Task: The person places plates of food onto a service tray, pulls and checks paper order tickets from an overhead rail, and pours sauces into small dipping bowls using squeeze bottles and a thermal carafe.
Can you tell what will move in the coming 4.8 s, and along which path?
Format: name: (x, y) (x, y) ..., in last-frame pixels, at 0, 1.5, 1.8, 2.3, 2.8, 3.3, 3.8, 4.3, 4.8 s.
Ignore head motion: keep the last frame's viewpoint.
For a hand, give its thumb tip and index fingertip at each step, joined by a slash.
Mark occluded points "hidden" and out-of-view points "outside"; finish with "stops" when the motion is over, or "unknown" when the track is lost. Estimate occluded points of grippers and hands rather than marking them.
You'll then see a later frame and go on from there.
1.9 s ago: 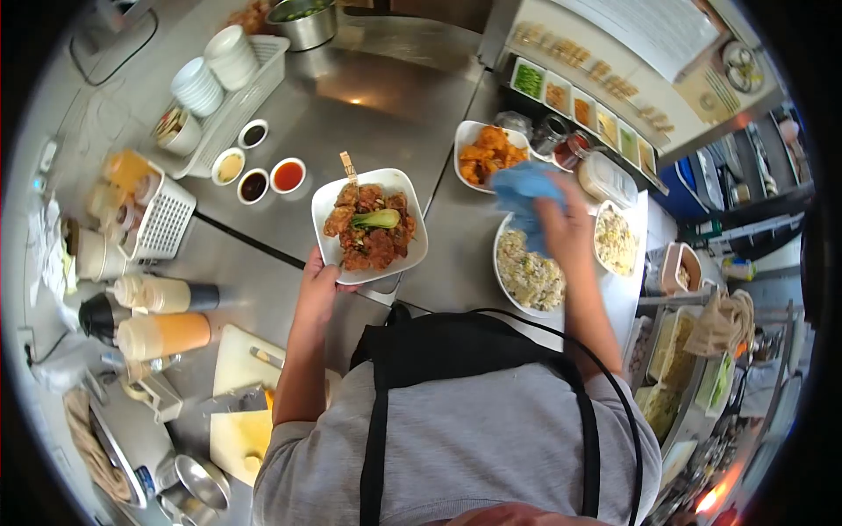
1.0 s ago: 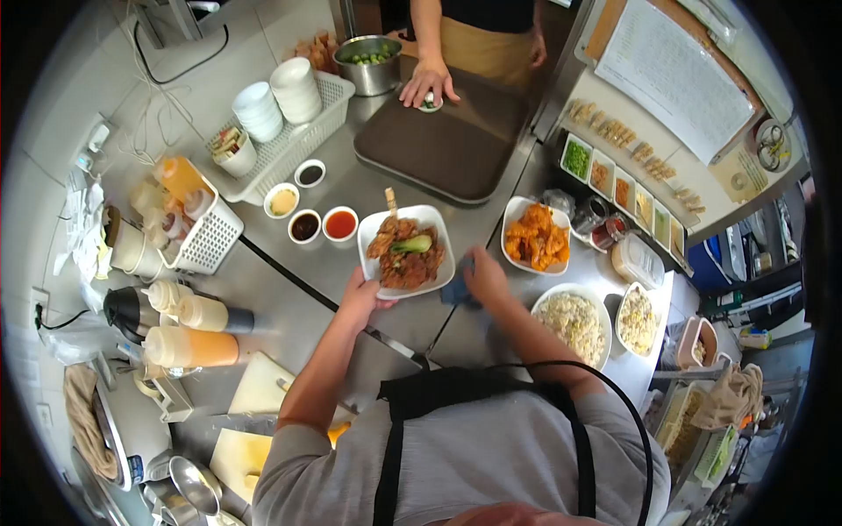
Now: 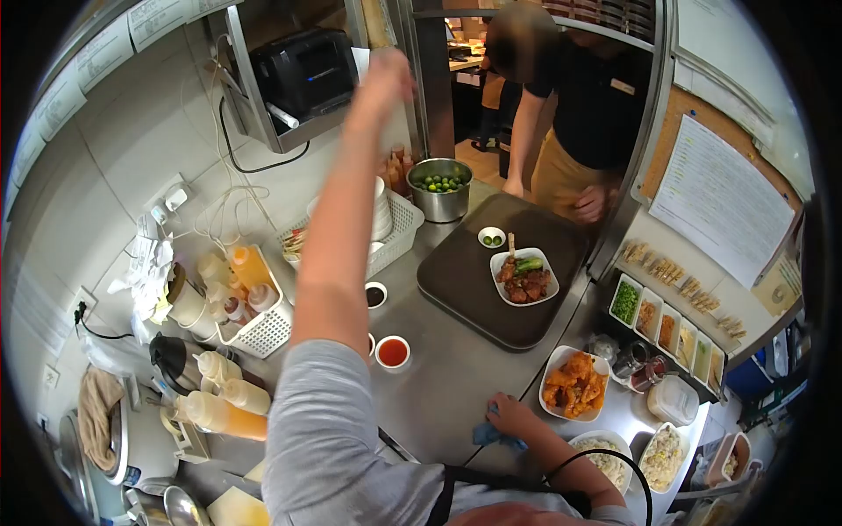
blue cloth: (493, 434) (508, 456) stops
paper order ticket: (360, 63) (463, 372) (474, 372) hidden hidden hidden hidden hidden hidden
small white dipping bowl: hidden hidden hidden hidden hidden hidden (351, 239) (354, 281) (441, 440)
left hand: (407, 63)/(411, 74) (459, 392)/(458, 376) (457, 383)/(462, 372) outside unknown
right hand: (490, 415)/(493, 405) (489, 393)/(488, 386) (503, 384)/(505, 376) (495, 399)/(500, 388) unknown

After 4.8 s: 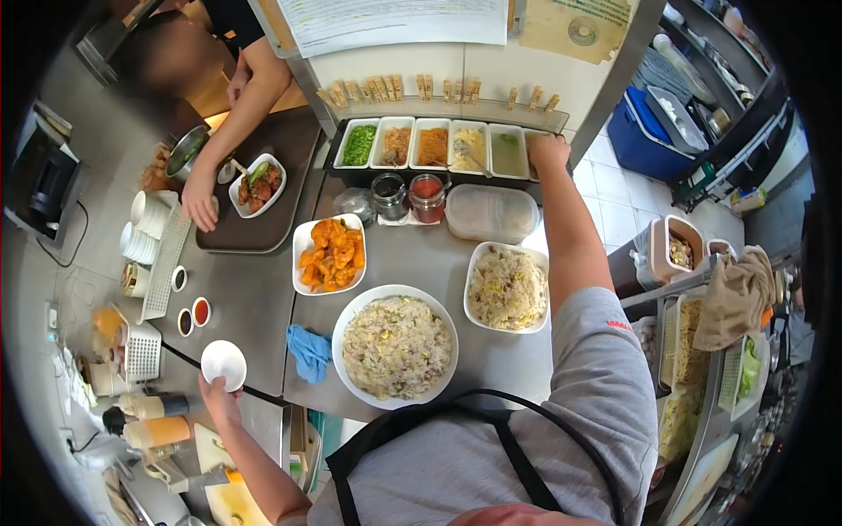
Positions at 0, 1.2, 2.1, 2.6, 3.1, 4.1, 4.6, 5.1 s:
small white dipping bowl: (224, 366) (265, 366) (224, 362) stops
wooden clothespin: hidden hidden hidden hidden (199, 364) (239, 304) stops
steel thermal carafe with black top: (116, 419) (116, 419) (116, 419) (116, 419) (116, 419) (116, 419) (115, 420) (88, 437)
left hand: (222, 378)/(210, 362) (242, 376)/(246, 367) (218, 371)/(226, 366) (161, 409)/(151, 426) (156, 398)/(146, 408) (108, 441)/(107, 450) (114, 424)/(103, 430) (78, 446)/(69, 450)
right hand: (536, 144)/(541, 143) (556, 96)/(551, 98) (229, 382)/(226, 363) (229, 373)/(216, 356) (206, 356)/(204, 355) (239, 309)/(239, 302) (226, 312)/(225, 290) (225, 368)/(204, 333)

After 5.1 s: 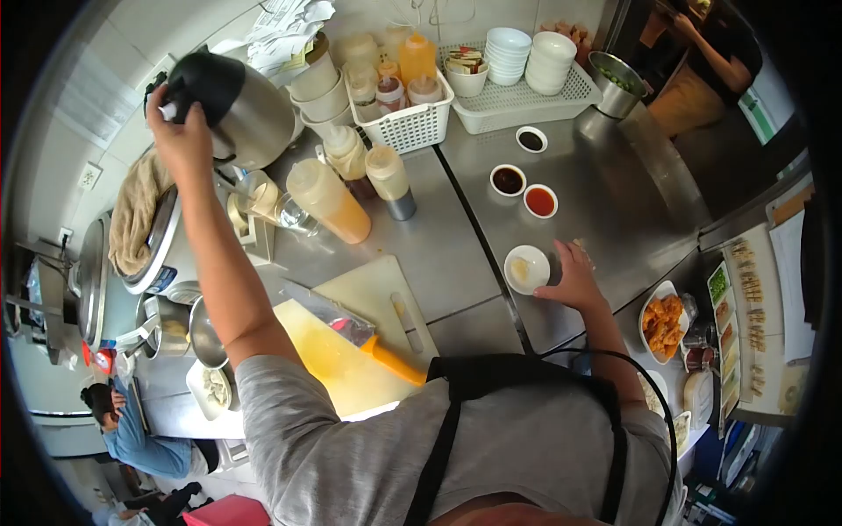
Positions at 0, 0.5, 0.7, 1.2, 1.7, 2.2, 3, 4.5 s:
small white dipping bowl: (526, 268) (519, 265) (530, 250) (555, 283) (552, 296) (558, 298) (563, 300) (530, 196)
steel thermal carafe with black top: (234, 110) (322, 173) (448, 244) (507, 302) (531, 318) (541, 311) (535, 303) (193, 102)
left hand: (195, 101)/(165, 88) (201, 141)/(162, 90) (407, 201)/(417, 127) (535, 279)/(560, 250) (574, 296)/(591, 270) (579, 286)/(596, 264) (580, 284)/(592, 263) (107, 65)/(83, 66)
right hand: (542, 290)/(561, 241) (518, 290)/(524, 238) (532, 280)/(540, 216) (564, 305)/(558, 225) (553, 320)/(547, 235) (554, 316)/(552, 236) (552, 318)/(549, 240) (547, 239)/(534, 104)

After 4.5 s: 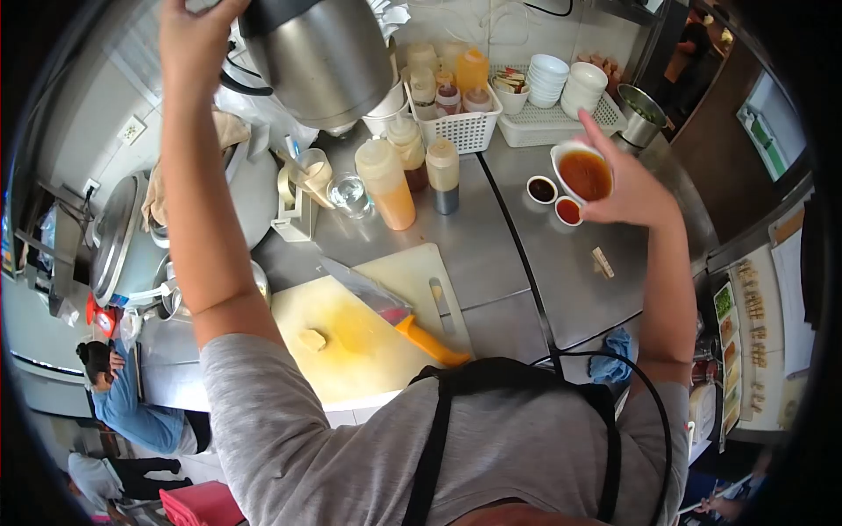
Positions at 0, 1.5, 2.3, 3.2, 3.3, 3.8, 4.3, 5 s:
small white dipping bowl: (583, 172) (558, 239) (568, 224) (571, 247) (571, 246) (561, 238) (513, 178) (518, 160)
steel thermal carafe with black top: (316, 53) (342, 117) stops
squeeze bottle of dark sauce: (443, 175) (443, 175) (492, 182) (632, 259) (634, 256) (613, 252) (591, 225) (592, 236)
left hand: outside (334, 111)/(308, 107) (318, 117)/(303, 113) (566, 273)/(562, 225) (567, 273)/(564, 224) (563, 259)/(554, 212) (523, 195)/(503, 156) (483, 163)/(453, 147)
right hand: (590, 212)/(583, 112) (551, 264)/(579, 217) (484, 196)/(496, 154) (618, 260)/(614, 248) (622, 260)/(616, 244) (607, 259)/(605, 229) (586, 240)/(599, 205) (583, 246)/(598, 216)

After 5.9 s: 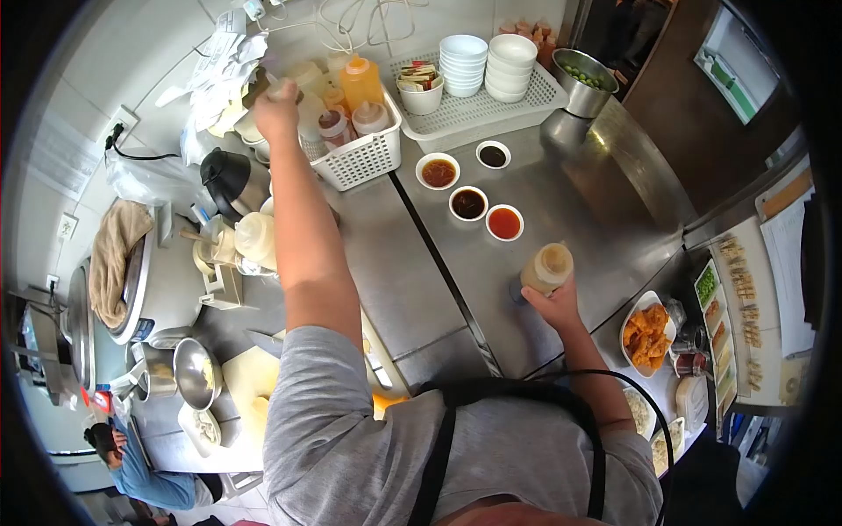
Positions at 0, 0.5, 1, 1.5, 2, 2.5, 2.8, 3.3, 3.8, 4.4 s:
squeeze bottle of dark sauce: (542, 274) (545, 274) (545, 275) (545, 274) (544, 271) (453, 214) (317, 118) (336, 216) (330, 226) (330, 226)
small clear squeeze bottle: (305, 112) (369, 147) (374, 170) (375, 167) (398, 178) (332, 182) (330, 188) (327, 197) (323, 209) (300, 124)
left hand: (292, 85)/(270, 96) (386, 114)/(363, 99) (415, 198)/(409, 170) (417, 196)/(409, 172) (425, 187)/(400, 165) (351, 174)/(317, 172) (351, 192)/(306, 188) (321, 273)/(306, 264) (317, 200)/(299, 188) (293, 126)/(281, 111)
right hand: (527, 289)/(548, 253) (526, 290)/(549, 253) (529, 292)/(552, 253) (531, 292)/(553, 251) (527, 289)/(549, 249) (437, 233)/(454, 182) (297, 139)/(309, 81) (328, 232)/(323, 192) (357, 259)/(373, 216) (545, 345)/(562, 315)

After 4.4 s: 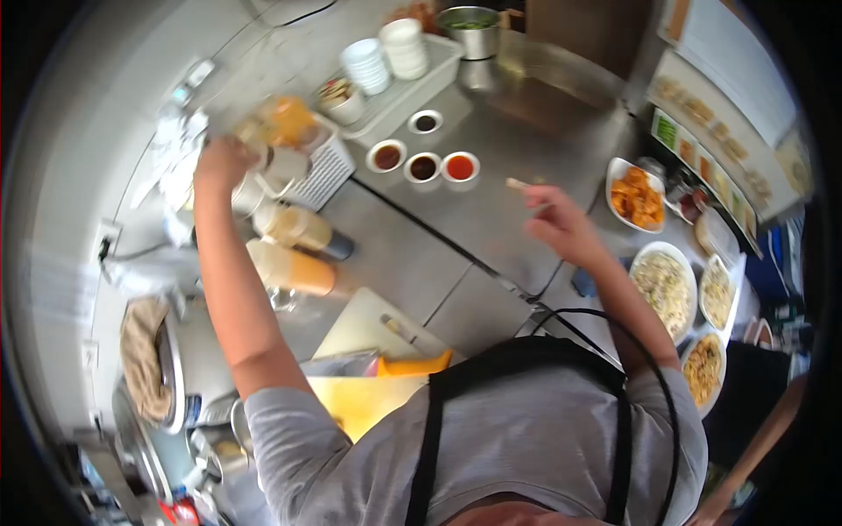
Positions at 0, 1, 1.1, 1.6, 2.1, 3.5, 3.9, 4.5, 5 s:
blue cloth: (583, 283) (614, 250) (625, 253) (615, 256) (617, 256) (583, 257) (580, 260) (592, 256) (605, 241)
wooden clothespin: (521, 185) (521, 185) (521, 185) (521, 185) (521, 185) (533, 191) (549, 192) (555, 218) (555, 220)
left hand: (252, 159)/(239, 154) (350, 130)/(331, 111) (428, 155)/(419, 133) (593, 226)/(584, 212) (596, 259)/(591, 248) (528, 182)/(523, 176) (546, 201)/(541, 200) (556, 231)/(547, 224) (557, 237)/(547, 230)
right hand: (531, 227)/(527, 192) (574, 263)/(570, 244) (581, 268)/(579, 247) (705, 286)/(703, 272) (672, 262)/(667, 249) (578, 264)/(569, 257) (576, 265)/(566, 258) (569, 276)/(569, 257) (581, 261)/(577, 243)

